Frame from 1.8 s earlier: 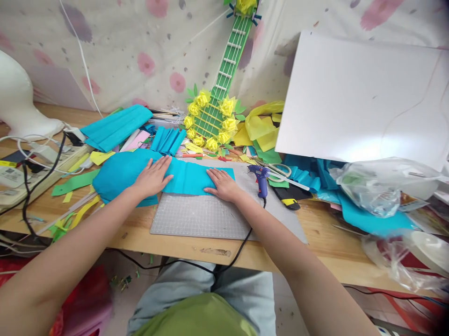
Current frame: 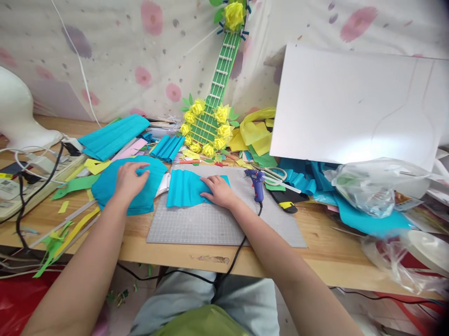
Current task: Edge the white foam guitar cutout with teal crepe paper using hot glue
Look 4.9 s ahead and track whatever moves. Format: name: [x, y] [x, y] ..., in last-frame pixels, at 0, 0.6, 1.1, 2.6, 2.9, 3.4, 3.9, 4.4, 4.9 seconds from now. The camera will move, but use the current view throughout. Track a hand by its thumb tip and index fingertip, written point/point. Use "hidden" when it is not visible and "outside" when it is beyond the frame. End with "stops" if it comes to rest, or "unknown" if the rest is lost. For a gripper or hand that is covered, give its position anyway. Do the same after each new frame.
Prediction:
white foam guitar cutout with teal paper: [140, 185] [136, 131] [148, 138] [160, 169] [160, 169] [168, 171] [168, 175] [172, 197] [169, 202]
pleated teal crepe paper piece: [194, 189] [212, 175] hidden [210, 164] stops
white-handled scissors: [271, 172] [271, 172] [271, 172] [269, 169] [277, 159] [212, 169] [200, 177] [206, 184] [204, 182]
left hand: [149, 172]/[150, 165] [63, 143]/[54, 130] [143, 155]/[140, 153] [155, 178]/[147, 174] [158, 180]/[150, 175] [169, 198]/[165, 208] [157, 155]/[153, 157] [186, 178]/[183, 163] [178, 169]/[180, 168]
right hand: [200, 195]/[201, 179] [212, 172]/[207, 167] unknown

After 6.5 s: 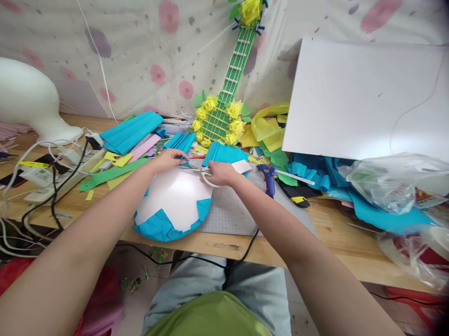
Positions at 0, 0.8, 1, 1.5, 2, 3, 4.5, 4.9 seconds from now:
white-handled scissors: [201, 171] [200, 170] [200, 170] [196, 168] [195, 170] [193, 168] [192, 164] [192, 164]
left hand: [189, 163]/[189, 162] [188, 162]/[187, 162] [188, 161]/[187, 162] [188, 162]/[188, 162] [185, 161]/[186, 157] [180, 157]/[181, 157] [186, 155]/[185, 155] [185, 156]/[183, 154]
right hand: [201, 178]/[209, 170] [199, 178]/[208, 170] [200, 178]/[209, 171] [196, 176]/[202, 167] [195, 177]/[202, 169] [193, 176]/[200, 167] [193, 173]/[197, 161] [194, 173]/[199, 162]

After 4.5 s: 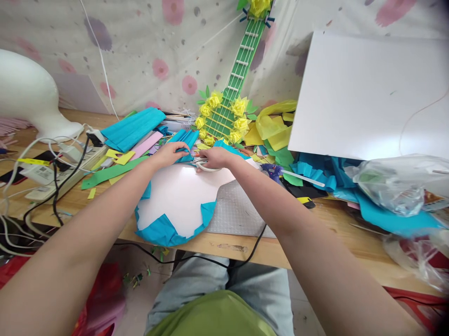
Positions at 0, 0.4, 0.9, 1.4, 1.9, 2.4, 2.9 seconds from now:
white foam guitar cutout with teal paper: [182, 196] [183, 196] [181, 195] [173, 198] [186, 201] [194, 199] [195, 198]
white-handled scissors: [196, 162] [196, 163] [202, 165] [201, 171] [219, 181] [225, 178] [216, 173]
left hand: [189, 153]/[188, 154] [189, 155]/[186, 152] [175, 158]/[174, 157] [171, 158]/[169, 154] [194, 160]/[192, 157] [206, 163]/[206, 159] [208, 162]/[210, 157]
right hand: [196, 172]/[201, 160] [198, 172]/[202, 160] [202, 175]/[206, 162] [199, 179]/[210, 170] [216, 189]/[228, 185] [224, 188]/[232, 184] [208, 178]/[220, 182]

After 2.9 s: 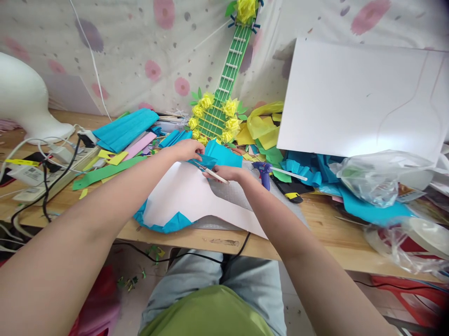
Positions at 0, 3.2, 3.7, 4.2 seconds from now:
white-handled scissors: [208, 172] hidden [212, 167] [202, 163]
left hand: [201, 161]/[202, 157] [182, 155]/[184, 154] [187, 155]/[187, 154] [186, 154]/[187, 153]

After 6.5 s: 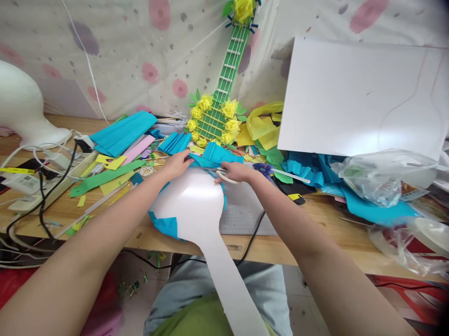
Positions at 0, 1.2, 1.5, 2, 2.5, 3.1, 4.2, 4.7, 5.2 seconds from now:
white foam guitar cutout with teal paper: [197, 213] [198, 211] [198, 210] [198, 210] [198, 210] [201, 208] [207, 205] stops
white-handled scissors: [217, 173] [219, 172] [214, 169] [212, 168] [211, 168] [218, 168] [217, 162] stops
thin teal crepe paper offcut: hidden hidden hidden hidden hidden hidden [203, 157] [203, 158] [191, 143]
left hand: [193, 160]/[193, 159] [200, 158]/[196, 158] [203, 157]/[199, 158] [202, 157]/[197, 158] [203, 155]/[198, 157] [195, 162]/[193, 162] [203, 156]/[203, 157] [205, 157]/[203, 157] [181, 141]/[180, 142]
right hand: [214, 182]/[222, 173] [215, 181]/[225, 173] [211, 179]/[219, 170] [208, 179]/[216, 168] [207, 178]/[218, 169] [214, 179]/[223, 169] [216, 173]/[220, 163] [215, 172]/[222, 163] [216, 171]/[225, 164]

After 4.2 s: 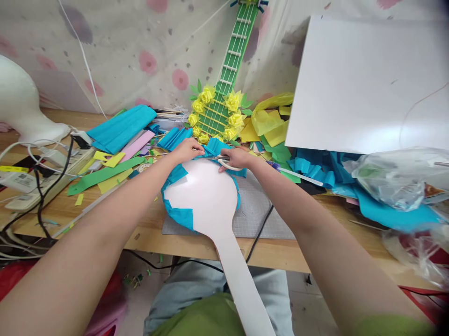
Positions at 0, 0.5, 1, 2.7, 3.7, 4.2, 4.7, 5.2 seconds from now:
white foam guitar cutout with teal paper: [208, 204] [207, 204] [206, 204] [177, 169] [174, 167] stops
white-handled scissors: [219, 160] [219, 162] [221, 161] [225, 154] [211, 178] [203, 183] [203, 184] [201, 188]
thin teal crepe paper offcut: [204, 154] [204, 155] [191, 139] hidden hidden hidden hidden hidden
left hand: [204, 153]/[204, 154] [206, 155]/[204, 155] [181, 137]/[180, 139] [140, 161]/[139, 159] [190, 189]/[184, 185] [186, 188]/[182, 184] stops
right hand: [218, 172]/[222, 161] [217, 171]/[225, 161] [218, 170]/[228, 161] [218, 158]/[231, 159] [216, 190]/[215, 175] [208, 195]/[207, 179] [209, 195]/[210, 181] [204, 201]/[206, 183]

